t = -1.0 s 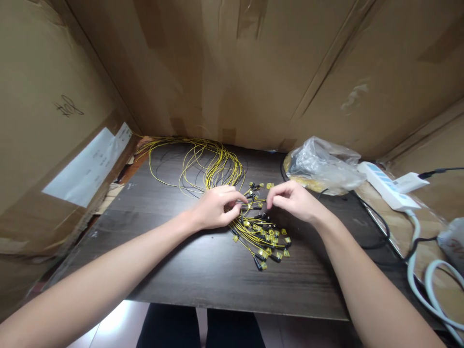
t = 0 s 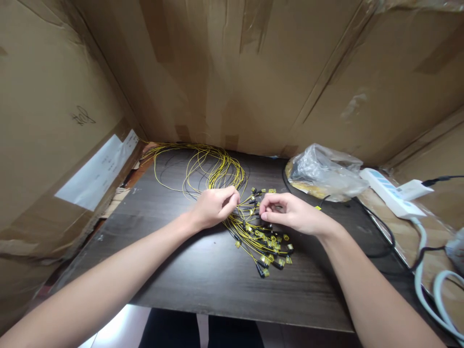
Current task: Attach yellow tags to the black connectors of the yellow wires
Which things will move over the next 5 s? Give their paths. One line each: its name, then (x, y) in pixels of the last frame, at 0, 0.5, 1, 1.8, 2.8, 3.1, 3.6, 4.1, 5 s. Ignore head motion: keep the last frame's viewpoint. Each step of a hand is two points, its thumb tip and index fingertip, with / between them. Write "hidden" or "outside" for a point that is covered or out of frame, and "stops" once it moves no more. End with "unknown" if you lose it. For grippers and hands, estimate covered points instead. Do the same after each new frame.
yellow wire with black connector: (238, 202) (241, 205) (238, 193) (242, 198) (240, 196) (242, 199) stops
small yellow tag: (279, 199) (279, 199) (279, 199) (278, 198) (248, 196) (246, 197) stops
left hand: (236, 197)/(235, 205) (249, 213)/(242, 211) (240, 198)/(244, 191) (243, 203)/(243, 197) (241, 198)/(243, 194) (243, 200)/(245, 197) (243, 201)/(246, 196) (244, 201)/(246, 199) (244, 202)/(245, 201)
right hand: (259, 215)/(263, 218) (243, 207)/(250, 206) (282, 179)/(283, 184) (280, 198)/(277, 199) (247, 199)/(250, 196) (245, 200)/(252, 197) (245, 199)/(250, 198) (244, 200)/(250, 198) (247, 198)/(247, 209)

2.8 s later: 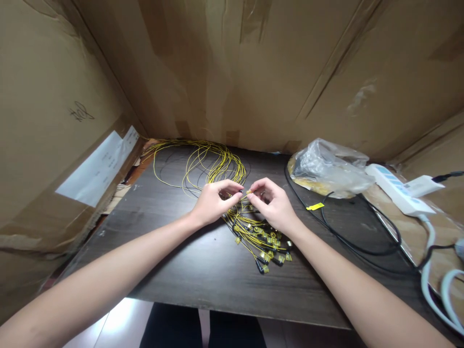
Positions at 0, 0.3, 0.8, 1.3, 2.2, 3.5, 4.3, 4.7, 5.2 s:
right hand: (247, 195)/(251, 192) (246, 196)/(252, 194) (246, 195)/(250, 194) (244, 196)/(250, 194) (247, 194)/(247, 205) (246, 197)/(246, 200) (247, 193)/(250, 208) (247, 193)/(251, 206) (246, 195)/(247, 205)

